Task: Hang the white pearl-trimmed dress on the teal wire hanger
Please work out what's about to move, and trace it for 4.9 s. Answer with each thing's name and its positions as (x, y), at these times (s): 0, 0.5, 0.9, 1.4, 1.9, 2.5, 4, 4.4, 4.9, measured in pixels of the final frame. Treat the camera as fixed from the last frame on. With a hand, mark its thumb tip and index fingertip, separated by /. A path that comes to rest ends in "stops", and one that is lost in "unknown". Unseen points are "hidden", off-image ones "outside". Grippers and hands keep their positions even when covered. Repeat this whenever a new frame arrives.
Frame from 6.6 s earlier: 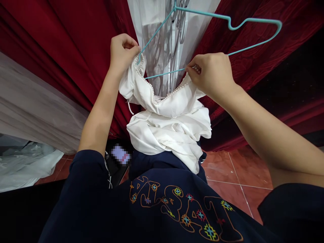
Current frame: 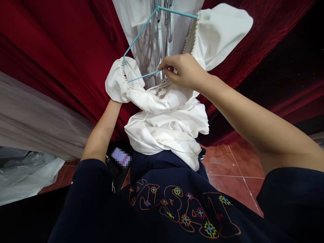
white pearl-trimmed dress: (167, 113) (165, 115) (163, 115) (156, 115) (157, 115) (160, 106) (155, 121) (154, 120) (157, 122)
teal wire hanger: (166, 42) (162, 43) (163, 39) (158, 37) (150, 35) (146, 40) (167, 36) stops
right hand: (162, 74)/(159, 73) (159, 73)/(153, 72) (157, 87)/(149, 73) (155, 89)/(146, 72) (155, 71)/(150, 64) (228, 24)/(229, 27) (180, 65)/(174, 66) stops

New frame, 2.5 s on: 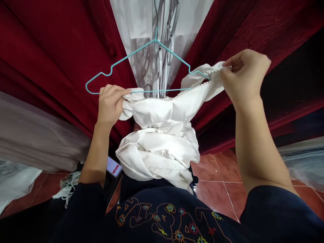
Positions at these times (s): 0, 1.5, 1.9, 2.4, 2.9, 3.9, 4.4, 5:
white pearl-trimmed dress: (161, 127) (156, 140) (156, 140) (157, 141) (160, 140) (161, 132) (159, 134) (159, 134)
teal wire hanger: (153, 71) (172, 69) (171, 69) (172, 68) (169, 69) (157, 70) stops
left hand: (126, 94)/(134, 94) (110, 79)/(116, 69) (98, 85)/(107, 73) (123, 76)/(129, 65) (159, 94)/(161, 100) (137, 88)/(139, 93) (136, 89)/(138, 94) (138, 91)/(141, 95)
right hand: (220, 68)/(221, 71) (181, 93)/(175, 93) (179, 94)/(174, 93) (179, 93)/(175, 93) (175, 91)/(174, 92) (233, 77)/(246, 71) (219, 69)/(233, 61) (202, 61)/(213, 56)

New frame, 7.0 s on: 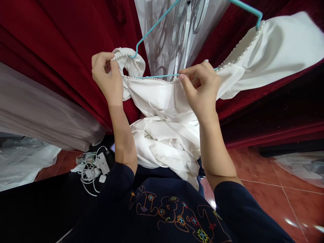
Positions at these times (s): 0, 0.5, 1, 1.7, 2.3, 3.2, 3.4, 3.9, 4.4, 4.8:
white pearl-trimmed dress: (163, 122) (164, 122) (165, 124) (171, 125) (172, 130) (167, 129) (168, 129) (170, 130) (171, 131) (172, 122)
teal wire hanger: (195, 37) (196, 37) (193, 40) (178, 40) (185, 39) (201, 34) (202, 35) (197, 35) (196, 34) (181, 39)
left hand: (114, 64)/(111, 61) (105, 72)/(109, 69) (138, 84)/(134, 80) (135, 78)/(135, 79) (137, 80)/(138, 82) (107, 74)/(104, 73) (113, 46)/(114, 49) (147, 55)/(152, 72) (153, 68)/(154, 74) (147, 66)/(147, 75)
right hand: (179, 77)/(179, 77) (180, 79)/(180, 78) (178, 78)/(176, 78) (231, 44)/(237, 35) (236, 73)/(231, 70) (206, 75)/(201, 72) (204, 75)/(199, 73) (202, 72)/(197, 73) (210, 76)/(206, 70) (278, 62)/outside

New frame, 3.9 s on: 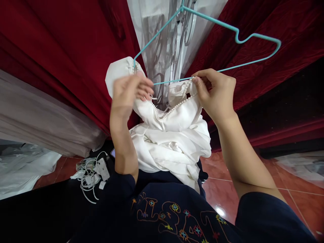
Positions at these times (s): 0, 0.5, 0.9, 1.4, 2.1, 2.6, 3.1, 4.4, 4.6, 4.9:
white pearl-trimmed dress: (168, 134) (169, 135) (170, 126) (168, 124) (167, 127) (165, 129) (160, 129) (166, 128) (168, 127) (169, 125)
teal wire hanger: (188, 49) (186, 48) (174, 52) (172, 52) (173, 54) (179, 54) (182, 59) (176, 54) (173, 52) (171, 52)
left hand: (143, 67)/(149, 81) (150, 77)/(152, 82) (144, 76)/(145, 83) (143, 78)/(145, 84) (144, 78)/(145, 85) (153, 88)/(155, 90) (140, 82)/(125, 74) (140, 88)/(141, 89) (137, 87)/(138, 89) (136, 85)/(136, 87)
right hand: (195, 80)/(191, 80) (202, 83)/(199, 78) (261, 70)/(299, 53) (259, 52)/(277, 41) (206, 63)/(214, 48) (176, 92)/(171, 85) (176, 95)/(171, 87) (207, 68)/(221, 49) (234, 56)/(231, 46) (254, 65)/(253, 57)

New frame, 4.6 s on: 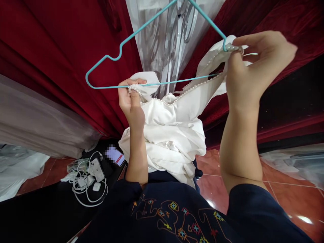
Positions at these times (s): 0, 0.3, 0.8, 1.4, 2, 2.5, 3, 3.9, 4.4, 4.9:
white pearl-trimmed dress: (166, 127) (167, 125) (170, 135) (168, 136) (165, 132) (169, 134) (170, 133) (166, 124) (163, 126) (162, 126)
teal wire hanger: (175, 49) (172, 49) (179, 48) (192, 46) (195, 47) (192, 46) (183, 47) (177, 49) (177, 50) (181, 52)
left hand: (136, 85)/(136, 87) (134, 83)/(133, 85) (136, 85)/(134, 85) (131, 98)/(129, 95) (115, 54)/(116, 53) (148, 73)/(154, 85) (144, 76)/(146, 80) (143, 76)/(144, 84) (144, 79)/(147, 84) (137, 91)/(123, 85)
right hand: (232, 57)/(229, 46) (248, 67)/(248, 59) (217, 80)/(216, 76) (197, 80)/(194, 79) (195, 80)/(194, 81) (194, 79)/(194, 80) (252, 86)/(263, 79) (240, 25)/(265, 15) (176, 90)/(174, 83) (180, 92)/(174, 84)

